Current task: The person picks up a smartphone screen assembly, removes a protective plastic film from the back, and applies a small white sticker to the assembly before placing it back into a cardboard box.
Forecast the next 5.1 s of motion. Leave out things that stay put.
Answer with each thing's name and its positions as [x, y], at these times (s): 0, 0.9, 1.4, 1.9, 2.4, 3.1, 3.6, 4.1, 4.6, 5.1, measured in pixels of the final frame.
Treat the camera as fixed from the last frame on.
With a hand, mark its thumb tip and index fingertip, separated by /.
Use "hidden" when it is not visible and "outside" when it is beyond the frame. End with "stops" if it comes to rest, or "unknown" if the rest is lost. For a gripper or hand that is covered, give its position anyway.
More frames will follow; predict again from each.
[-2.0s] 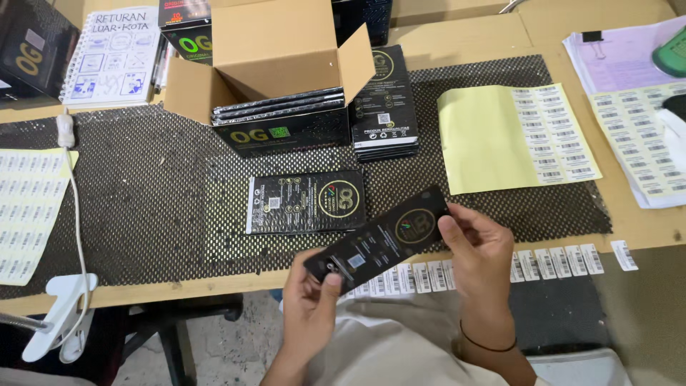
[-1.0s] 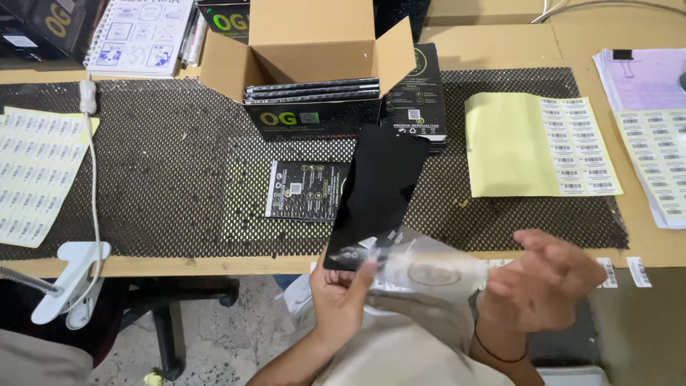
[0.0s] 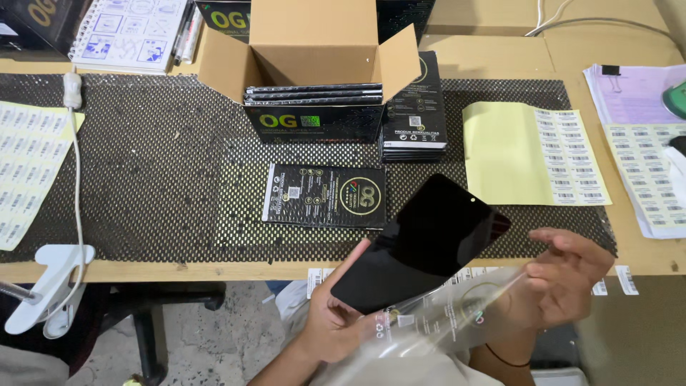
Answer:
smartphone screen assembly: [420, 244] [376, 231] [372, 224] [384, 196] [413, 263] [411, 226] [400, 198] [428, 199] [423, 229] [432, 227]
clear printed protective film: [445, 316] [412, 303] [414, 301] [427, 253] [437, 262] [440, 256] [400, 199] [428, 199] [423, 229] [432, 227]
left hand: [384, 324]/[364, 249] [355, 307]/[334, 251] [356, 302]/[332, 248] [357, 274]/[350, 215] [369, 277]/[391, 250] [369, 254]/[392, 237] [343, 230]/[365, 212] [374, 241]/[393, 217] [366, 263]/[389, 242] [375, 269]/[389, 242]
right hand: [542, 285]/[529, 283] [493, 274]/[485, 265] [501, 280]/[493, 276] [511, 231]/[510, 240] [509, 224]/[499, 239] [537, 244]/[528, 250] [574, 233]/[558, 239] [397, 265]/[382, 253] [485, 205]/[476, 191] [469, 244]/[457, 213]

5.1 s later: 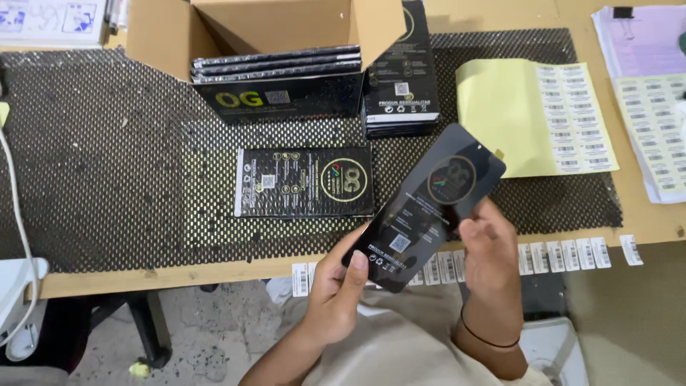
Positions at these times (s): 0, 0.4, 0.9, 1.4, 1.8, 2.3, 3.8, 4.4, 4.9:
smartphone screen assembly: [424, 208] [409, 184] [420, 184] [449, 187] [446, 196] [456, 193] [392, 263] [376, 274] [425, 241]
clear printed protective film: [424, 208] [409, 184] [420, 184] [449, 187] [446, 196] [456, 193] [392, 263] [376, 274] [425, 241]
left hand: [363, 261]/[378, 227] [349, 263]/[357, 227] [349, 240]/[369, 211] [357, 245]/[383, 216] [361, 237]/[393, 213] [394, 236]/[406, 240] [370, 265]/[356, 297] [369, 267]/[367, 280] [389, 289]/[412, 265]
right hand: [467, 226]/[452, 188] [371, 269]/[386, 217] [390, 236]/[403, 231] [395, 262]/[419, 216] [486, 220]/[493, 248] [483, 221]/[502, 264] [413, 261]/[458, 291] [398, 271]/[433, 289] [444, 299]/[482, 253]

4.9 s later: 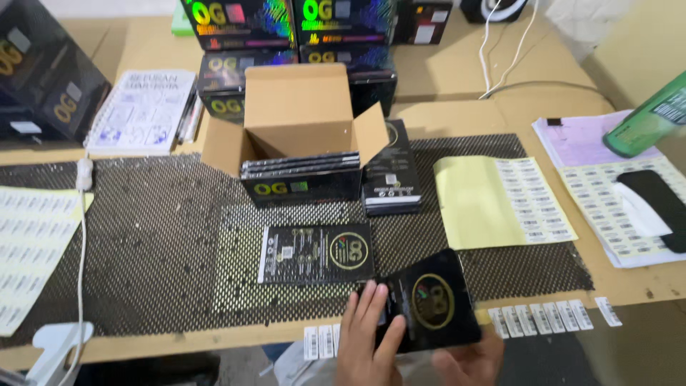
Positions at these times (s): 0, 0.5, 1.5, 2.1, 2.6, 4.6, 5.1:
smartphone screen assembly: [416, 306] [379, 267] [406, 225] [399, 230] [414, 228] hidden [420, 317]
left hand: [385, 348]/[403, 323] [367, 311]/[360, 278] [393, 324]/[374, 363] [413, 331]/[414, 338] [422, 331]/[429, 338] unknown
right hand: [439, 365]/[471, 321] [401, 335]/[398, 286] [423, 286]/[416, 289] [418, 291]/[415, 307] [428, 290]/[420, 298] [509, 340]/[496, 318] [602, 352]/[637, 295]

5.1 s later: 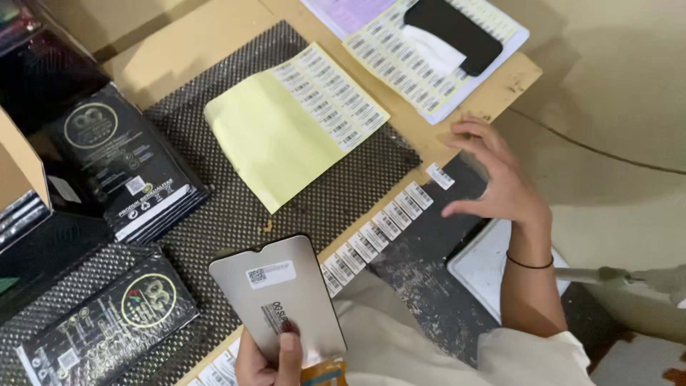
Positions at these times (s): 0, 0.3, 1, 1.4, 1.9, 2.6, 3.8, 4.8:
smartphone screen assembly: [281, 306] [291, 311] [306, 352] outside outside [237, 355] [235, 324] [291, 318]
small white barcode sticker: [439, 176] [437, 179] [436, 166] [498, 176] [331, 351] [323, 337] [182, 369] [282, 314]
left hand: [289, 341]/[286, 317] [300, 342]/[299, 327] outside/[305, 363] outside outside outside/[234, 351] [259, 375]/[255, 352] [297, 354]/[280, 331]
right hand: [447, 218]/[451, 150] [447, 184]/[442, 181] [438, 178]/[447, 180] [516, 183]/[497, 172] [325, 362]/[361, 342] [315, 351]/[325, 338] [186, 368]/[205, 344] [288, 329]/[281, 282]

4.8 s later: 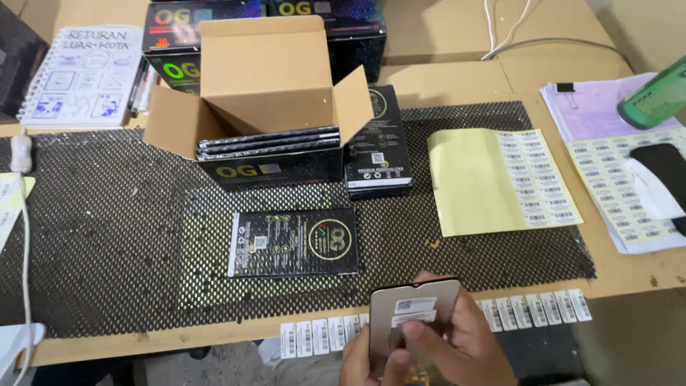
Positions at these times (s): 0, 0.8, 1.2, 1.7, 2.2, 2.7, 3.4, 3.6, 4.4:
smartphone screen assembly: [413, 327] [497, 276] [591, 272] [529, 290] [396, 237] hidden hidden hidden hidden
black OG packaging sleeve: [293, 242] [315, 250] [346, 305] [331, 312] [384, 246] [270, 144] [277, 139] [275, 141] [268, 142]
small white barcode sticker: [414, 318] [536, 258] hidden hidden hidden hidden hidden hidden hidden
left hand: [404, 359]/[385, 330] [356, 291]/[309, 209] [400, 327]/[340, 280] [407, 323]/[358, 288] [384, 315]/[388, 202] [277, 135]/[279, 128] [317, 175]/[290, 133] [314, 178]/[290, 116] [308, 169]/[289, 133]
right hand: [416, 334]/[419, 293] [539, 276]/[599, 236] [647, 292]/[672, 255] [577, 314]/[660, 301] [422, 281]/[446, 256] [415, 299]/[420, 302] [500, 265]/[493, 267] [434, 243]/[432, 203] [399, 164]/[412, 175]

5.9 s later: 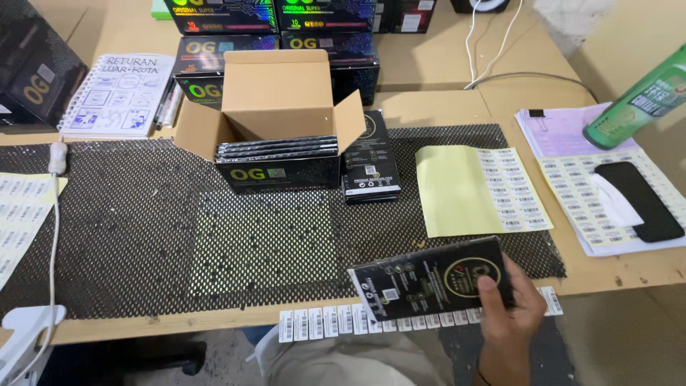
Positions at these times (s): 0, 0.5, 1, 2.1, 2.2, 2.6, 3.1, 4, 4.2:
black OG packaging sleeve: [431, 282] [459, 278] [343, 305] [291, 227] stops
smartphone screen assembly: hidden hidden hidden [434, 304] [407, 267] [375, 246] [358, 219] [348, 228] [352, 225]
right hand: [487, 281]/[498, 254] [521, 285]/[544, 273] [427, 324]/[408, 291] [479, 308]/[478, 283] [430, 310]/[425, 275] [389, 292]/[389, 301] [378, 275]/[382, 298] [373, 285]/[369, 298] [373, 283]/[372, 297]

